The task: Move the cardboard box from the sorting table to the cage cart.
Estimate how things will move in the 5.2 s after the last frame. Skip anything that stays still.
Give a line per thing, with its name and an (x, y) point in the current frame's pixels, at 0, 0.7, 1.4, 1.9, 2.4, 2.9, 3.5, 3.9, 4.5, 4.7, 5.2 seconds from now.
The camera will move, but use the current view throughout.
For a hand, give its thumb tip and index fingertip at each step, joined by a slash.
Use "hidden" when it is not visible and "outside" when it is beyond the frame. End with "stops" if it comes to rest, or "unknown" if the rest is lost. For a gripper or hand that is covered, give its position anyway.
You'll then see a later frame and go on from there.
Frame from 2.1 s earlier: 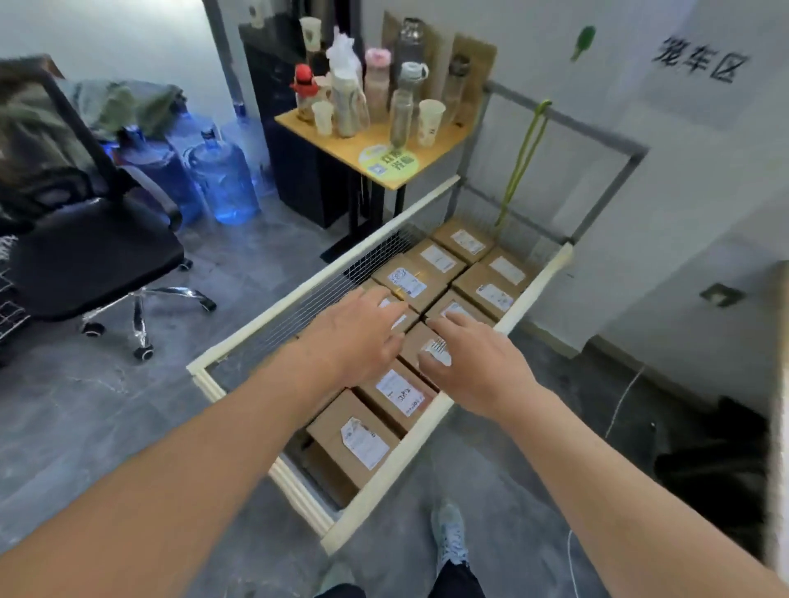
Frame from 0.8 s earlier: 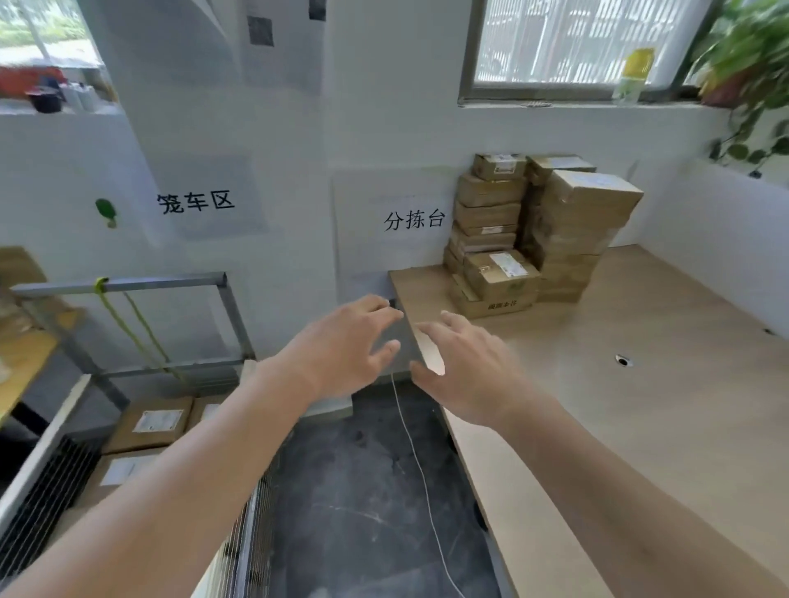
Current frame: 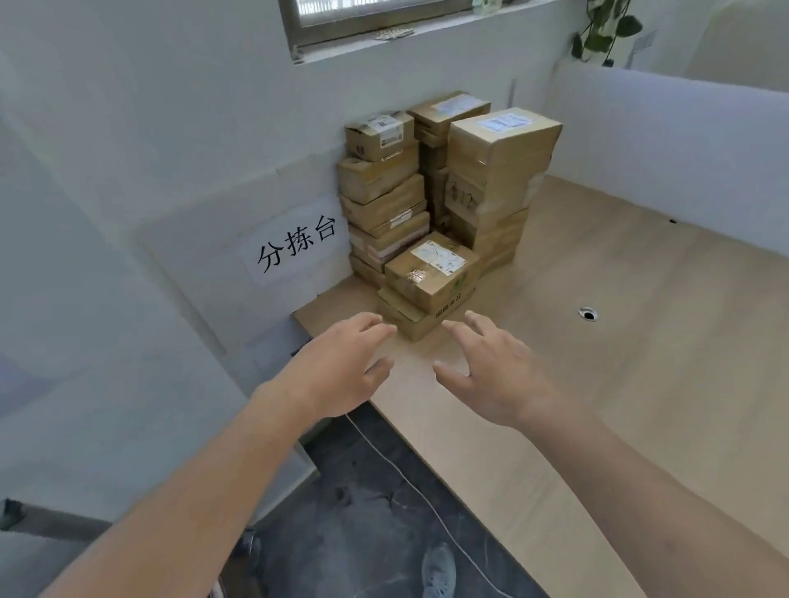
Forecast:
taped cardboard box with white label and green marks: (432, 269) (432, 269) (436, 267) (437, 268) (427, 267) (367, 301) (272, 414) (172, 532) outside outside outside
left hand: (393, 353)/(397, 319) (414, 274)/(418, 259) (410, 271)/(418, 255) (413, 275)/(419, 254) (409, 282)/(405, 255) (361, 325)/(343, 297) (270, 451)/(241, 420) (174, 585)/(129, 556) outside outside outside
right hand: (436, 360)/(448, 320) (437, 281)/(448, 268) (427, 280)/(452, 267) (431, 278)/(456, 265) (429, 284)/(450, 262) (380, 317)/(392, 288) (289, 439)/(294, 390) (194, 560)/(191, 493) outside outside outside

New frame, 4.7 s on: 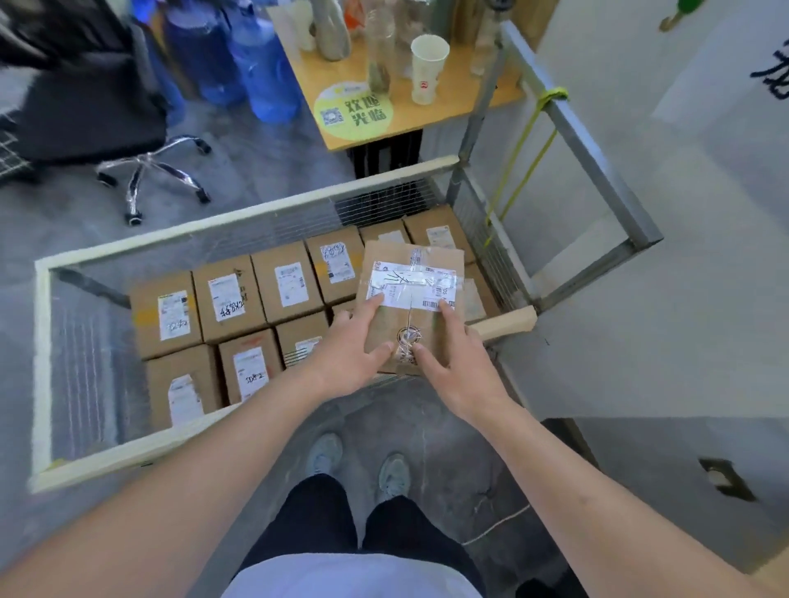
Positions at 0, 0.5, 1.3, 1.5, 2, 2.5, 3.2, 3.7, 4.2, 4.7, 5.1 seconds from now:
taped cardboard box with white label and green marks: (411, 303) (204, 325) (17, 331) (43, 322) (68, 305) (50, 297) (66, 287) (83, 282) (70, 286) stops
left hand: (394, 338)/(380, 291) (210, 364)/(190, 318) (29, 358)/outside (53, 335)/(18, 315) (89, 314)/(19, 284) (87, 312)/(49, 279) (98, 298)/(73, 275) (107, 286)/(89, 269) (107, 313)/(104, 291) (37, 319)/(42, 287) outside
right hand: (418, 344)/(449, 297) (232, 359)/(255, 307) (56, 356)/(98, 323) (71, 342)/(114, 323) (121, 340)/(130, 329) (146, 341)/(133, 321) (162, 349)/(151, 324) (160, 351)/(149, 325) (132, 317)/(137, 301) (51, 312)/(71, 292) outside

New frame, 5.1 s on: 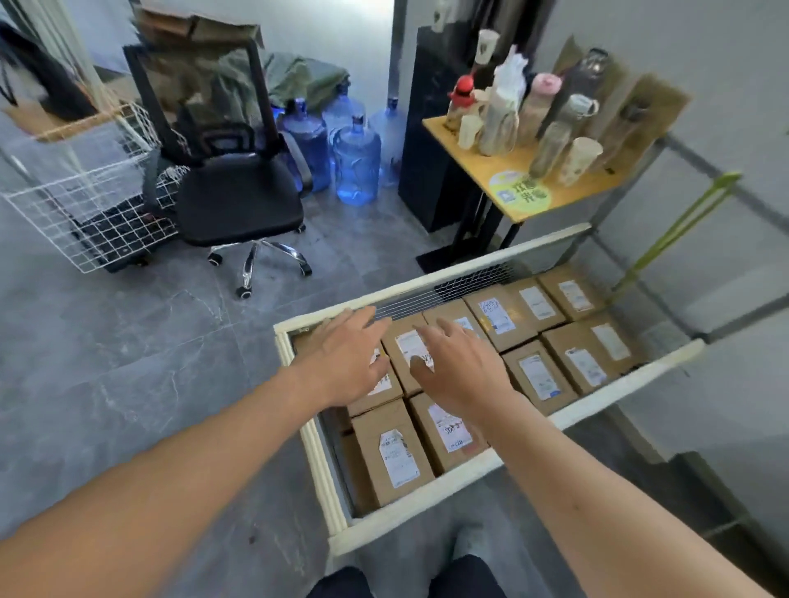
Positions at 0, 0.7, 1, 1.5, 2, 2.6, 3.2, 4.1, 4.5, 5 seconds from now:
left hand: (388, 354)/(387, 311) outside outside outside outside outside outside outside outside outside
right hand: (413, 354)/(421, 329) outside outside outside outside outside outside outside outside outside

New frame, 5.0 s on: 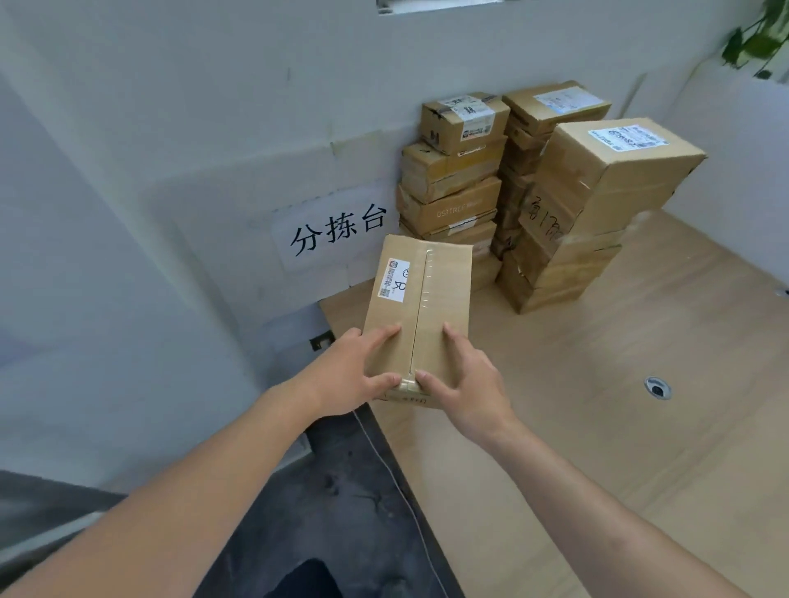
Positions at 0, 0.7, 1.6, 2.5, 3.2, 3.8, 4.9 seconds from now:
flat cardboard box with green stripe and small label: (418, 316) (207, 470) outside hidden hidden hidden hidden
left hand: (399, 373)/(396, 317) (201, 563)/(186, 482) outside unknown
right hand: (422, 369)/(453, 319) (215, 552)/(242, 463) outside outside unknown

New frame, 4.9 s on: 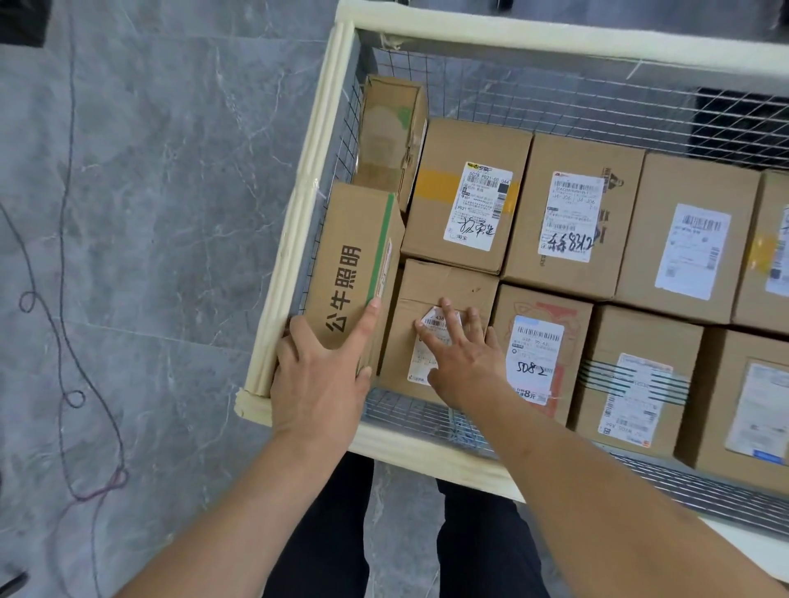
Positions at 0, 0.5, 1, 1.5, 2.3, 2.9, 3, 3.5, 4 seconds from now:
flat cardboard box with green stripe and small label: (353, 274) (350, 278) (353, 290) (310, 385) (310, 385) (310, 385) (310, 385) hidden hidden
left hand: (370, 360)/(367, 288) (364, 357)/(371, 287) (365, 356)/(375, 300) (370, 340)/(380, 291) (230, 554)/(382, 328) unknown
right hand: (431, 368)/(420, 317) (428, 355)/(416, 313) (409, 345)/(393, 302) (407, 338)/(396, 294) outside/(497, 412) unknown

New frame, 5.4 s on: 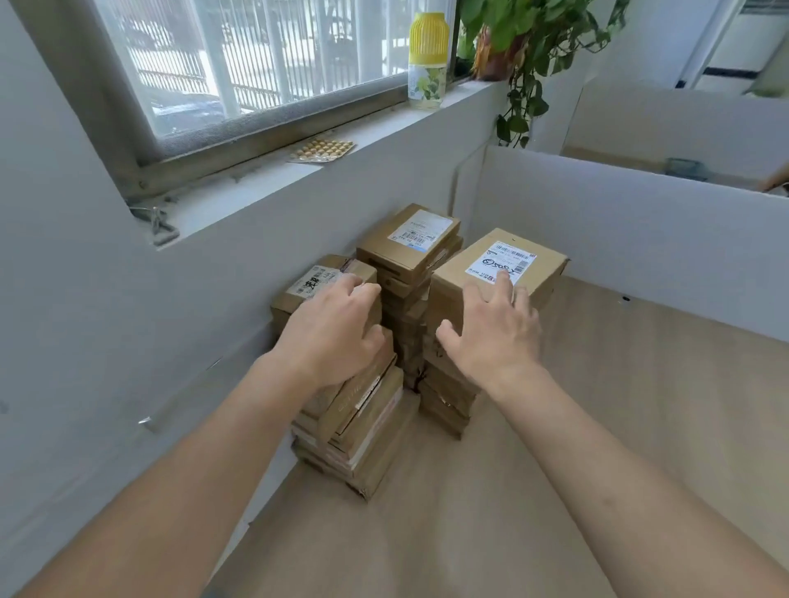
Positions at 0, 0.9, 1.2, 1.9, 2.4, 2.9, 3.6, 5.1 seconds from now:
small cardboard box with wraparound label: (318, 291) (355, 289) (355, 295) (351, 375) outside outside hidden hidden
large cardboard box with white shipping label: (497, 279) (477, 298) (480, 304) (512, 397) outside outside hidden hidden
left hand: (378, 322)/(376, 283) (381, 308)/(366, 273) (380, 309)/(363, 269) (404, 411)/(363, 341) outside/(274, 589) outside unknown
right hand: (440, 321)/(469, 288) (420, 292)/(477, 261) (428, 309)/(477, 276) (446, 433)/(502, 344) outside/(446, 511) outside unknown

